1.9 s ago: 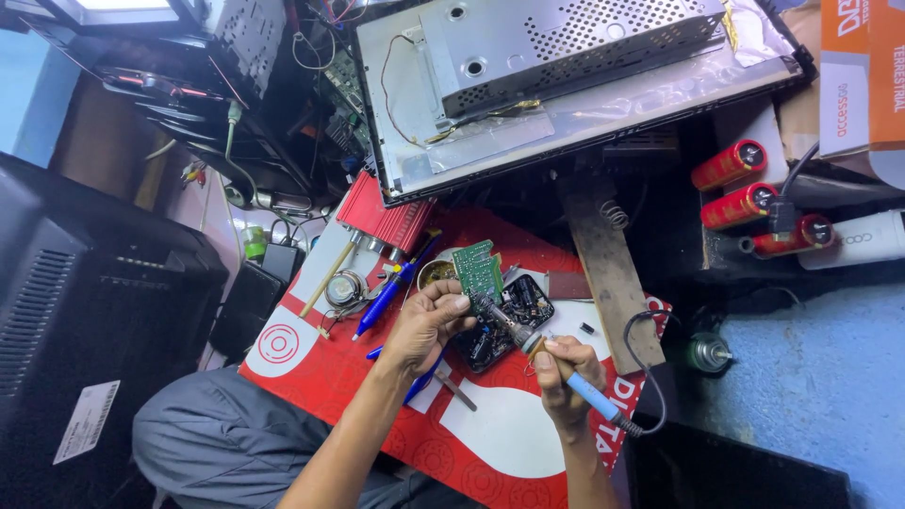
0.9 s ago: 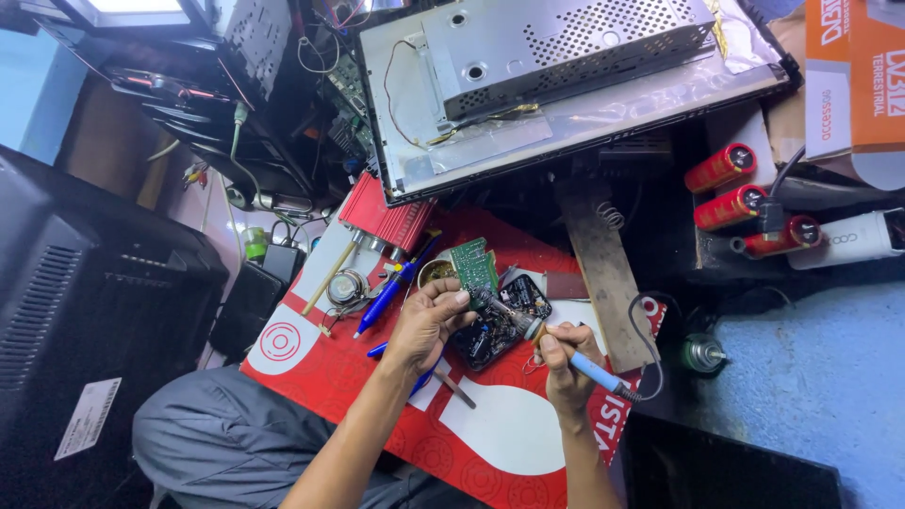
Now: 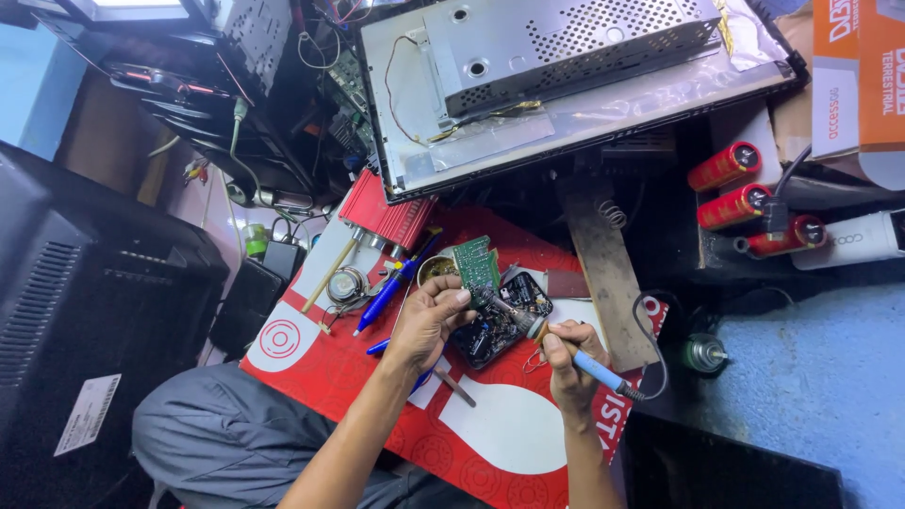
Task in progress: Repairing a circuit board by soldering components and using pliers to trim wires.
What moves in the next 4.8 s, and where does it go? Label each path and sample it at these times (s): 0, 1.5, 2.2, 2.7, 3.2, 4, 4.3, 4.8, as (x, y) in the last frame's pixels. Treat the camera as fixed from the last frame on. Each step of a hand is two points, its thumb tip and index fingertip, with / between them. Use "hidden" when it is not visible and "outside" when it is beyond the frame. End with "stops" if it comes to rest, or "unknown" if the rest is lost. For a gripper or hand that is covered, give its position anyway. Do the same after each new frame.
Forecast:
small green and tan circuit board: (477, 269) (481, 271) (479, 268) (482, 270) (481, 272) (482, 273) (485, 275) (495, 283)
right hand: (551, 334)/(550, 331) (547, 338)/(548, 335) (549, 341)/(551, 337) (546, 351)/(550, 345) stops

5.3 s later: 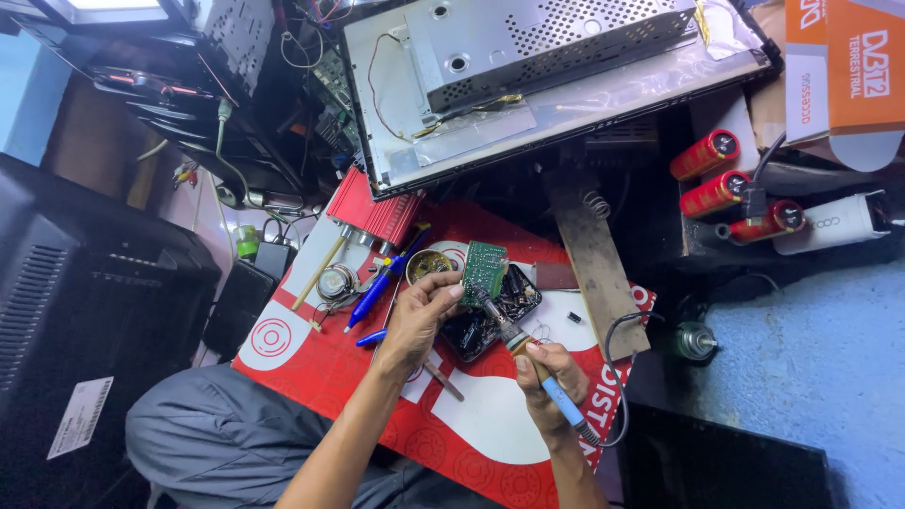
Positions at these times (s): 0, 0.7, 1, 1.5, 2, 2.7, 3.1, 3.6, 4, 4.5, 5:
small green and tan circuit board: (484, 273) (483, 273) (485, 272) (484, 271) (481, 278) (543, 217) (584, 202) (586, 205) stops
soldering iron with blue handle: (532, 359) (537, 352) (535, 350) (538, 346) (586, 334) (618, 200) (659, 188) (662, 175) (665, 181) (663, 180) (669, 184)
left hand: (462, 290)/(466, 277) (463, 290)/(466, 276) (463, 289)/(467, 276) (460, 287)/(466, 275) (454, 284)/(463, 278) (511, 227)/(517, 218) (547, 216)/(553, 208) (552, 229)/(555, 223) (558, 234)/(559, 229) stops
right hand: (523, 359)/(530, 357) (531, 353)/(537, 350) (529, 352)/(536, 349) (535, 350)/(538, 343) (587, 351)/(592, 330) (614, 227)/(630, 196) (654, 220)/(673, 193) (661, 207)/(672, 181) (661, 216)/(676, 189) (669, 214)/(677, 184) (670, 219)/(678, 191)

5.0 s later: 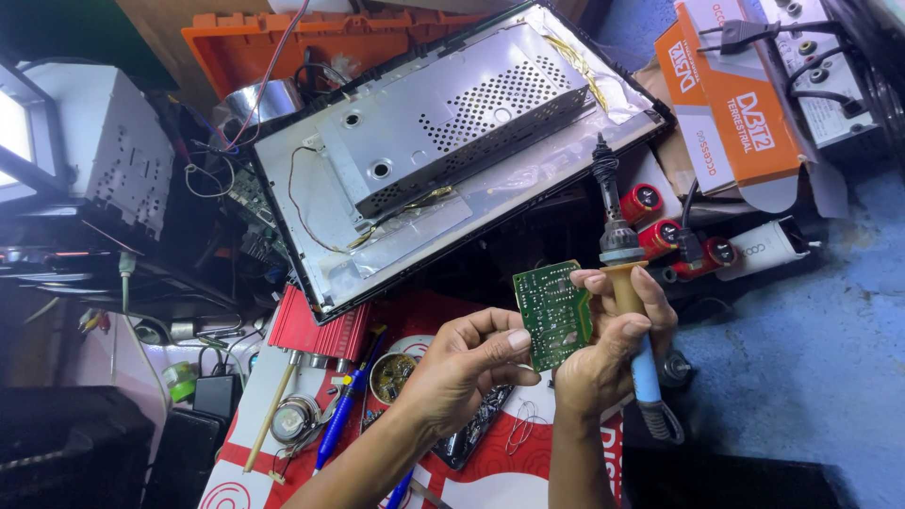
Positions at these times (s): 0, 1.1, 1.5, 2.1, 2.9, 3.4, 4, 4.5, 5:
small green and tan circuit board: (553, 314) (558, 312) (555, 312) (545, 308) (541, 307) (536, 305) (535, 302) (533, 311) (526, 315)
left hand: (527, 339)/(531, 333) (538, 357)/(530, 343) (533, 357)/(527, 342) (515, 343)/(513, 321) (510, 338)/(501, 326) (509, 335)/(504, 317) (516, 342)/(502, 327) (514, 351)/(506, 333) (502, 331)/(499, 318)
right hand: (639, 321)/(634, 281) (613, 303)/(644, 264) (604, 307)/(638, 261) (598, 315)/(645, 256) (593, 311)/(647, 256) (582, 312)/(643, 256) (571, 307)/(642, 261) (547, 297)/(635, 266) (611, 294)/(631, 265)

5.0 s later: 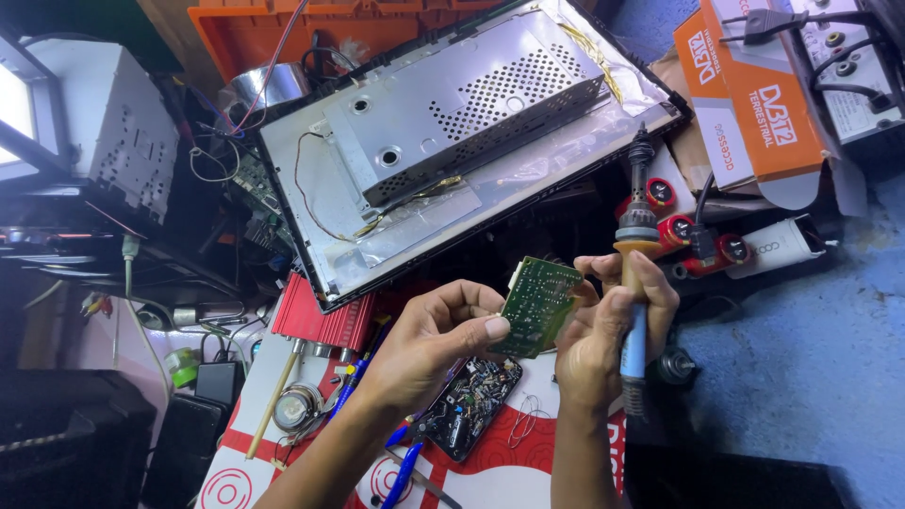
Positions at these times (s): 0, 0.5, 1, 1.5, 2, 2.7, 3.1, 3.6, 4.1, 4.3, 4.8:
small green and tan circuit board: (536, 307) (521, 298) (504, 289) (496, 289) (524, 309) (557, 327) (553, 327) (549, 328) (555, 332) stops
soldering iron with blue handle: (635, 262) (631, 260) (622, 264) (610, 261) (607, 257) (611, 259) (602, 260) (595, 257) stops
left hand: (511, 323)/(507, 309) (491, 330)/(499, 283) (497, 319)/(494, 252) (492, 296)/(500, 262) (522, 365)/(519, 284) (518, 376)/(548, 346) (519, 380)/(546, 349) (516, 379)/(544, 346) (525, 385)/(549, 355) (542, 382)/(544, 346) (554, 373)/(545, 330)
right hand: (623, 287)/(644, 258) (565, 273)/(625, 252) (546, 287)/(610, 258) (531, 300)/(598, 266) (542, 301)/(597, 266) (589, 309)/(612, 276) (588, 307)/(599, 275) (607, 330)/(608, 262) (636, 351)/(620, 261) (640, 354)/(621, 261) (624, 344)/(607, 258)

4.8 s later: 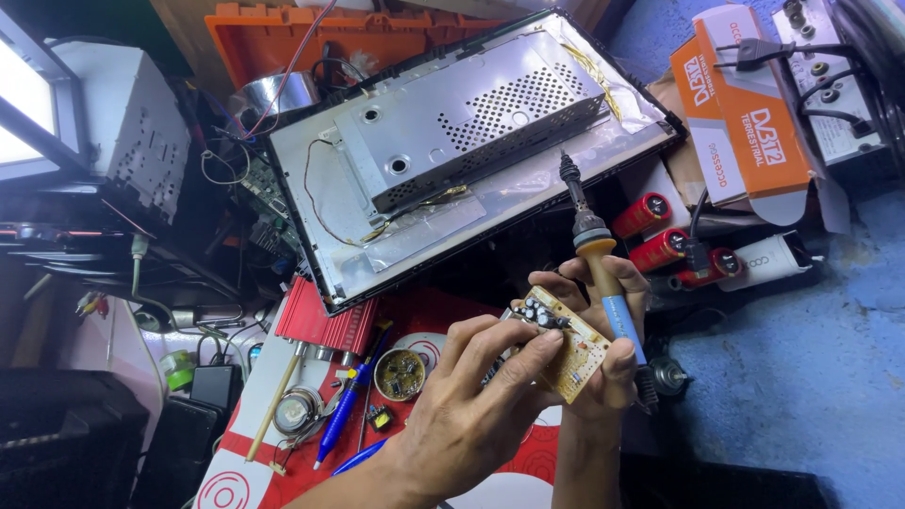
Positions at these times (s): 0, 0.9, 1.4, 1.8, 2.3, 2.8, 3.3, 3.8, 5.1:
small green and tan circuit board: (564, 341) (563, 339) (568, 339) (561, 336) (543, 340) (548, 337) (576, 335) (595, 324) (576, 329)
soldering iron with blue handle: (600, 263) (600, 263) (606, 264) (607, 269) (591, 273) (600, 273) (633, 275) (652, 274) (642, 278)
blue-handled cutting pliers: (362, 454) (362, 454) (362, 454) (382, 442) (391, 437) (387, 423) (527, 366) (567, 356) (546, 365)
left hand: (560, 378)/(552, 336) (565, 385)/(551, 341) (567, 402)/(556, 344) (440, 427)/(421, 425) (401, 460)/(395, 464) (388, 445)/(392, 448) (518, 403)/(515, 373) (563, 388)/(543, 374) (540, 394)/(524, 324)
right hand: (627, 351)/(610, 269) (619, 352)/(608, 270) (631, 357)/(623, 270) (621, 349)/(623, 267) (605, 354)/(602, 272) (610, 349)/(605, 271) (630, 359)/(644, 283) (690, 330)/(664, 285) (695, 389)/(659, 297)

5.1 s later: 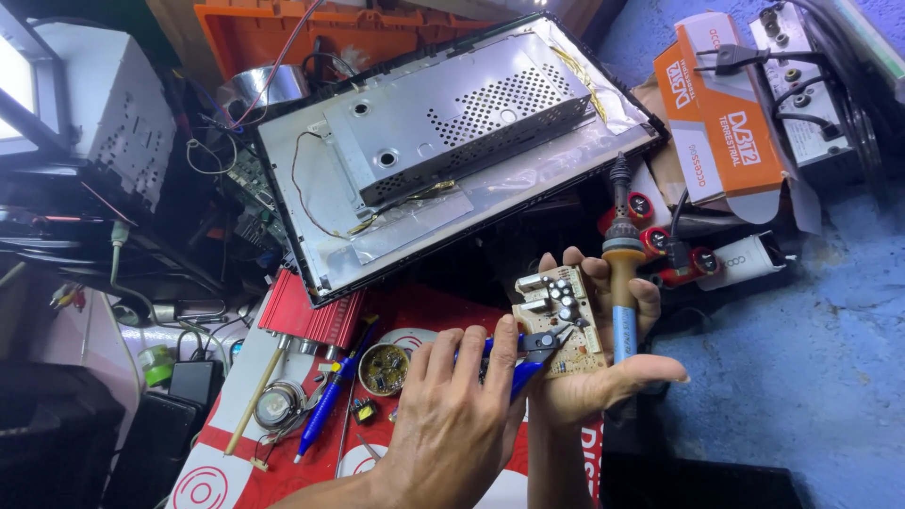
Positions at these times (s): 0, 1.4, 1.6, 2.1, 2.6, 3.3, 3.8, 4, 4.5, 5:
small green and tan circuit board: (559, 320) (548, 320) (547, 320) (556, 325) (561, 326) (547, 324) (552, 323) (558, 323) (554, 293) (541, 294)
soldering iron with blue handle: (622, 270) (603, 267) (604, 269) (602, 268) (601, 269) (596, 270) (604, 269) (615, 274) (597, 257) (591, 257)
blue-handled cutting pliers: (527, 351) (517, 350) (517, 351) (521, 346) (527, 343) (515, 346) (517, 337) (520, 338) (510, 332) (499, 332)
left hand: (522, 384)/(507, 315) (523, 377)/(498, 313) (519, 391)/(497, 317) (484, 359)/(500, 313) (485, 350)/(502, 306) (490, 358)/(495, 308) (510, 350)/(493, 328) (509, 346)/(507, 318) (541, 358)/(526, 360) (540, 344)/(516, 361)
right hand: (672, 376)/(638, 288) (655, 375)/(622, 284) (654, 382)/(623, 286) (675, 372)/(625, 283) (680, 372)/(628, 283) (660, 393)/(612, 291) (645, 400)/(613, 286) (635, 411)/(618, 293) (522, 307)/(581, 271) (499, 297)/(568, 269)

